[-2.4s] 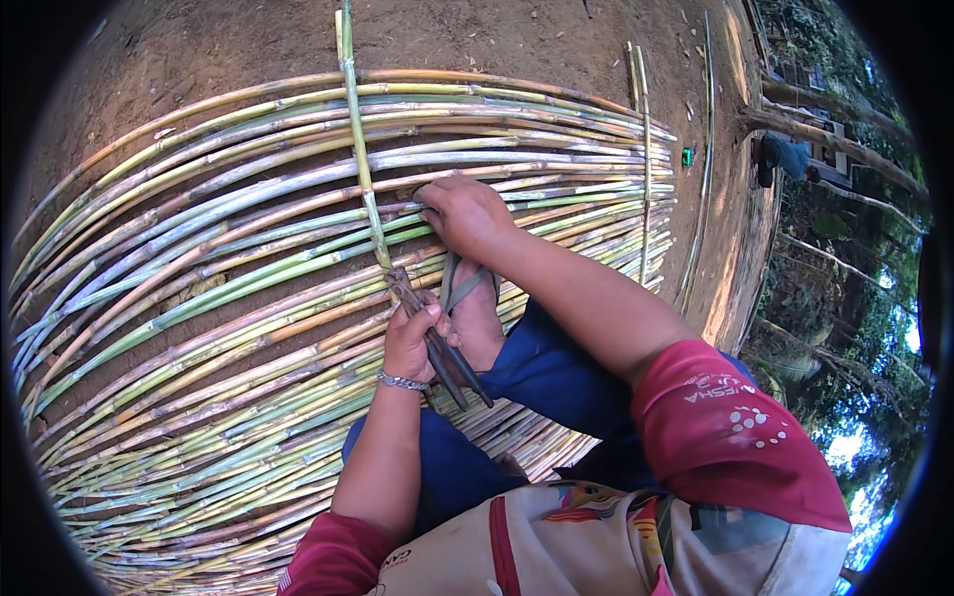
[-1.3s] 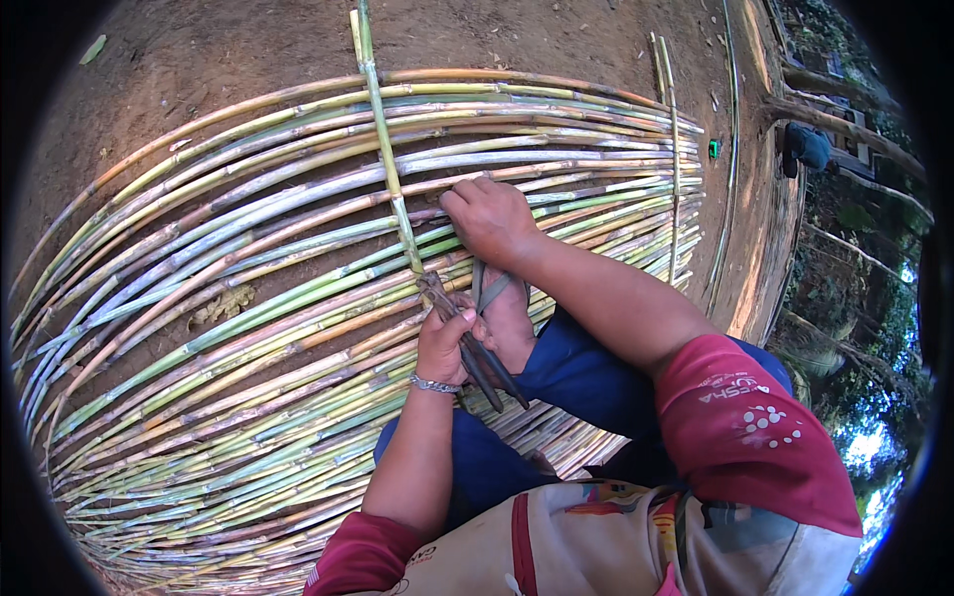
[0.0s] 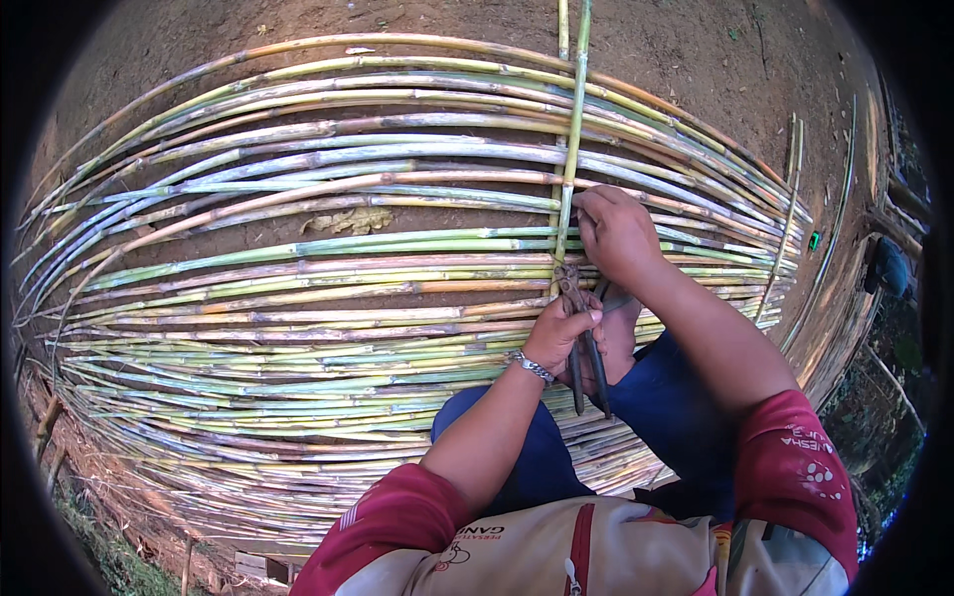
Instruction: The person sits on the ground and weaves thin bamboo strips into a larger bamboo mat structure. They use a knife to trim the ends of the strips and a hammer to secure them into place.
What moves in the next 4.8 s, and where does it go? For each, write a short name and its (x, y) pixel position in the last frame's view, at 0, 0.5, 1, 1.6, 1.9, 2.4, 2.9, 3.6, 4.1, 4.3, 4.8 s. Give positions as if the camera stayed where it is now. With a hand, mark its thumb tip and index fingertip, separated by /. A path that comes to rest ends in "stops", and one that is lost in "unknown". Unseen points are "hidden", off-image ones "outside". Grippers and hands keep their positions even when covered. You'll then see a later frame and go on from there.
metal pincers: (581, 335) (585, 335) (591, 338) (589, 326) (592, 350) (600, 353) (587, 389) (582, 339) (579, 337) (572, 336) (570, 339)
pale blue-green bamboo cane: (477, 201) (426, 194) (416, 188) (421, 188) (420, 195) (375, 206) (340, 215) (457, 226) (471, 211) (481, 214) (494, 217)
left hand: (597, 314)/(596, 308) (600, 311)/(600, 300) (605, 312)/(606, 304) (608, 313)/(608, 306) (605, 310)/(608, 300) (609, 309)/(612, 293) (603, 295)/(615, 293) (597, 314)/(599, 305) (592, 314)/(593, 303) (588, 313)/(588, 300) (582, 311)/(584, 301)
right hand: (593, 220)/(582, 203) (522, 208)/(528, 201) (525, 202)/(521, 195) (529, 202)/(520, 195) (537, 223)/(518, 196) (519, 247)/(493, 199) (423, 268)/(393, 205) (606, 243)/(610, 234) (596, 228)/(606, 225) (594, 236)/(602, 226) (611, 238)/(615, 227)

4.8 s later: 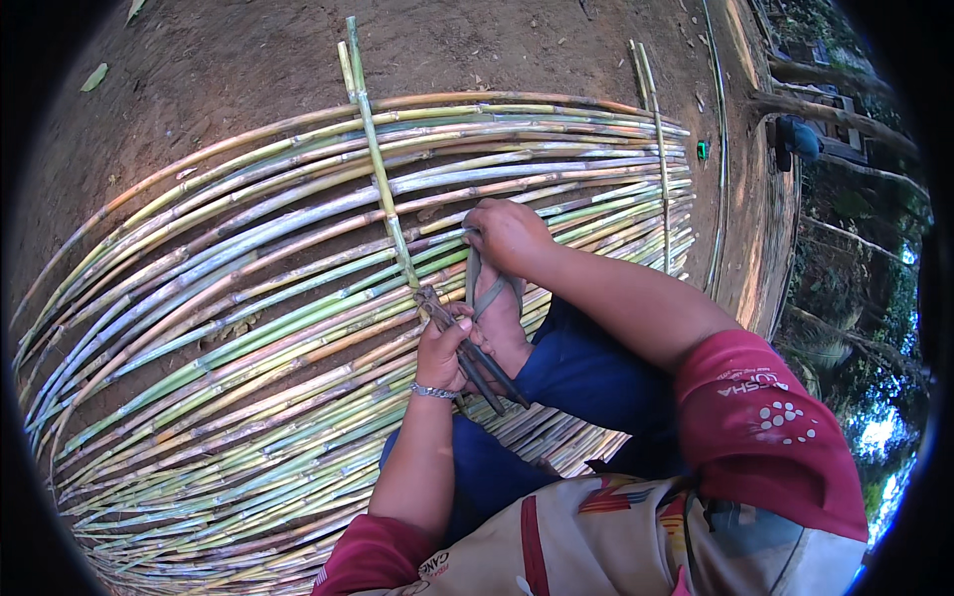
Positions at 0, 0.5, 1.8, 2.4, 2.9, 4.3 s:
pale blue-green bamboo cane: (350, 268) (353, 255) (316, 281) stops
right hand: (471, 240)/(472, 229) (466, 227)/(479, 218) (430, 208)/(433, 197) (401, 161)/(410, 119) (389, 161)/(392, 112) (458, 293)/(463, 272)

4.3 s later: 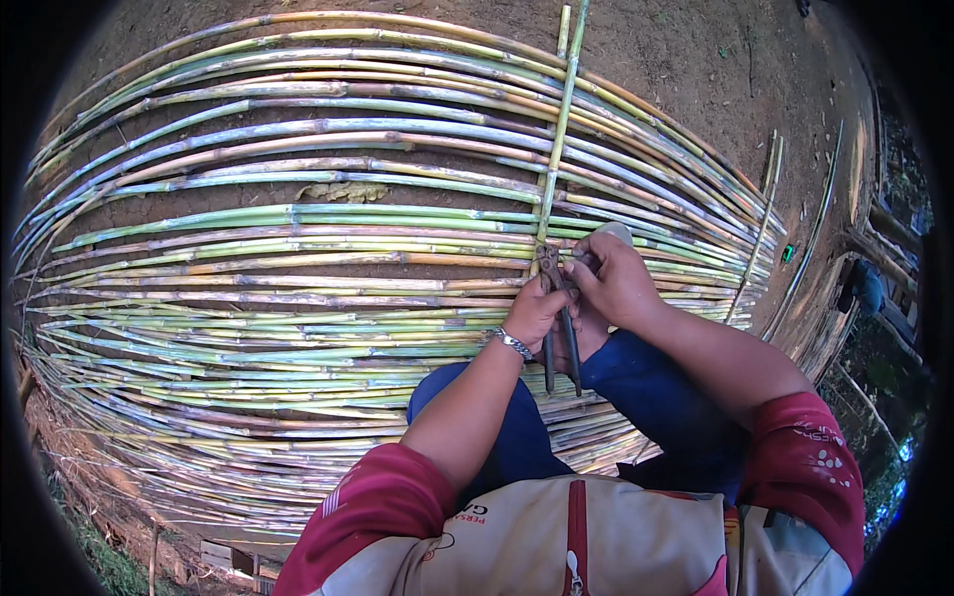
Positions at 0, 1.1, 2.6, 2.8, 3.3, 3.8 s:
metal pincers: (559, 316) (549, 313) (590, 297) (588, 298) (585, 293) (590, 271)
left hand: (571, 292)/(575, 282) (586, 153)/(569, 121) (587, 178)/(587, 154) stops
right hand: (572, 266)/(581, 250) (540, 346)/(544, 345) (608, 310)/(593, 323) (598, 321)/(589, 324) (605, 368)/(606, 294) (636, 324)/(620, 271)

